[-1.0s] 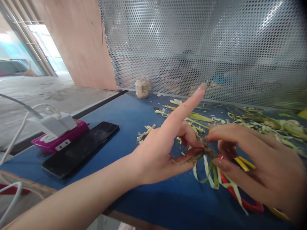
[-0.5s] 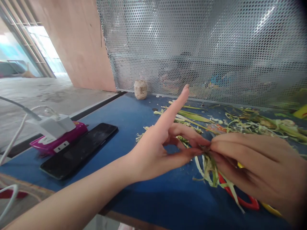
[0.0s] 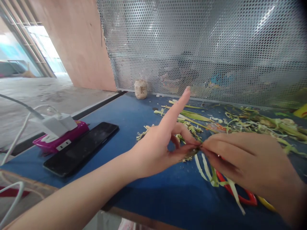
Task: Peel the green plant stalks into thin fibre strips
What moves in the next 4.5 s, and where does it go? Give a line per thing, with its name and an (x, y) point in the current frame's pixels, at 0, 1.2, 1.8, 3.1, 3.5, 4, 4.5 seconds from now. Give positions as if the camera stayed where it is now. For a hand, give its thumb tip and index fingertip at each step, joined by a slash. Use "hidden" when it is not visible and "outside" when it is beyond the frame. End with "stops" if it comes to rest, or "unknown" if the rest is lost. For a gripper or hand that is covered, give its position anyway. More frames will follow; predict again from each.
green plant stalk with peeling fibre strips: (199, 149) (192, 142) (190, 141) (183, 145) (178, 163) (206, 130) (201, 130)
left hand: (194, 150)/(188, 91) (179, 136)/(173, 95) (182, 144)/(200, 117) (175, 147)/(189, 116) (182, 134)/(183, 109) (173, 124)/(159, 91) outside
right hand: (206, 151)/(206, 154) (192, 155)/(196, 159) (196, 145)/(195, 150) (190, 150)/(193, 158) (168, 185)/(175, 195) (207, 122)/(215, 136) unknown

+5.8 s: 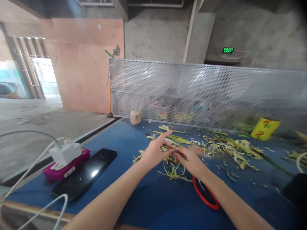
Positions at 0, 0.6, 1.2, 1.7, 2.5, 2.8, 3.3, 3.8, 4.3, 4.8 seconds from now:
green plant stalk with peeling fibre strips: (174, 153) (175, 152) (174, 151) (174, 147) (172, 144) (175, 138) (160, 128) (155, 138) (163, 135) (155, 135)
left hand: (173, 151)/(174, 133) (172, 150)/(169, 130) (171, 146)/(170, 132) (168, 142)/(165, 131) (163, 137)/(161, 129) (163, 138)/(161, 131) (161, 137)/(156, 124) (155, 133)/(155, 131) (162, 147)/(153, 126) (161, 138)/(161, 138)
right hand: (175, 154)/(171, 155) (178, 152)/(178, 161) (177, 154)/(178, 159) (176, 154)/(174, 151) (180, 150)/(177, 150) (191, 141)/(187, 136) (166, 125)/(159, 120) (164, 147)/(161, 141) (167, 142)/(173, 148) (148, 118)/(149, 128)

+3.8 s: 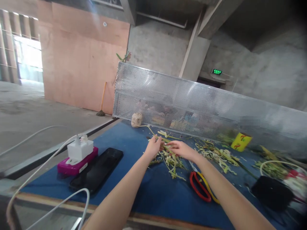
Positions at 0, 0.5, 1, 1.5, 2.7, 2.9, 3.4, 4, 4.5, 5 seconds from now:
green plant stalk with peeling fibre strips: (161, 141) (170, 139) (164, 138) (168, 139) (162, 143) (163, 143) (172, 141) (166, 145) stops
left hand: (161, 136)/(160, 134) (168, 149)/(159, 130) (168, 141)/(167, 141) (166, 141)/(157, 134) (154, 132)/(157, 132) (162, 135)/(160, 134) (171, 147)/(168, 137) (169, 142)/(158, 129) (169, 140)/(159, 132) (170, 141)/(157, 135)
right hand: (169, 149)/(166, 144) (175, 145)/(179, 150) (161, 123)/(160, 131) (168, 149)/(172, 146) (176, 147)/(171, 146) (175, 149)/(170, 148) (180, 146)/(174, 144) (168, 153)/(167, 153) (171, 149)/(173, 136) (168, 151)/(169, 144)

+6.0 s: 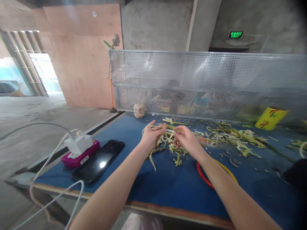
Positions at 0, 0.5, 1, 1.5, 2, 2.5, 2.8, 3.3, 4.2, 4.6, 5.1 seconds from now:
green plant stalk with peeling fibre strips: (169, 130) (165, 133) (167, 131) (167, 133) (167, 133) (173, 133) (171, 132) (172, 135) (171, 136) (176, 142) (174, 148)
left hand: (166, 130)/(155, 121) (164, 125)/(156, 121) (162, 127)/(158, 125) (165, 130)/(159, 128) (165, 130)/(155, 125) (174, 137)/(171, 130) (169, 134)/(163, 126) (179, 150)/(173, 132) (180, 146)/(170, 128) (177, 140)/(166, 127) (174, 137)/(171, 134)
right hand: (173, 134)/(174, 131) (162, 141)/(164, 144) (175, 140)/(173, 142) (173, 143)/(171, 144) (177, 138)/(171, 137) (179, 133)/(174, 130) (172, 137)/(171, 126) (178, 135)/(177, 136) (172, 134)/(175, 133) (178, 140)/(173, 139) (183, 136)/(173, 132)

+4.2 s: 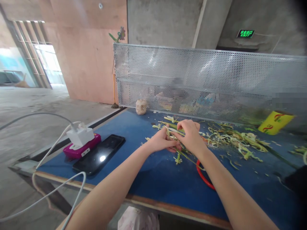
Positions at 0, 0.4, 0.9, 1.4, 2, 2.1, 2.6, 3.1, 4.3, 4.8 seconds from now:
green plant stalk with peeling fibre strips: (173, 134) (177, 140) (175, 146) (168, 145) (169, 140) (171, 139) (170, 138) (180, 141) (182, 145) (177, 140)
left hand: (181, 144)/(171, 126) (178, 138)/(168, 124) (175, 135)/(173, 132) (174, 142)/(173, 135) (172, 145)/(179, 139) (172, 145)/(179, 138) (174, 144)/(175, 142) (178, 131)/(176, 132) (185, 142)/(171, 125) (180, 136)/(174, 124)
right hand: (173, 132)/(176, 131) (179, 138)/(174, 137) (185, 134)/(175, 130) (189, 129)/(181, 129) (176, 133)/(167, 122) (177, 133)/(169, 120) (172, 135)/(171, 121) (177, 132)/(177, 117) (193, 119)/(190, 118) (182, 131)/(181, 135)

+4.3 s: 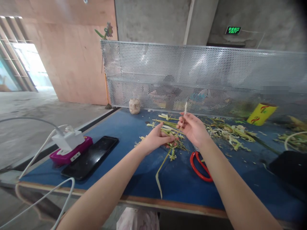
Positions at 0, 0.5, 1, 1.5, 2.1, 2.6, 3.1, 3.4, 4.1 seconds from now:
green plant stalk with peeling fibre strips: (175, 142) (170, 137) (166, 135) (165, 136) (166, 137) (168, 137) (171, 139) (172, 139) (170, 137)
left hand: (177, 139)/(164, 122) (172, 133)/(167, 122) (171, 131)/(163, 121) (170, 133)/(169, 129) (168, 135)/(157, 126) (169, 139)/(160, 120) (168, 140)/(163, 119) (168, 141)/(165, 117) (167, 138)/(169, 117)
right hand: (184, 115)/(182, 114) (173, 128)/(173, 132) (172, 131)/(172, 133) (167, 134)/(169, 133) (170, 131)/(167, 129) (173, 131)/(171, 133) (175, 132)/(176, 135) (176, 132)/(176, 135) (175, 132)/(174, 135)

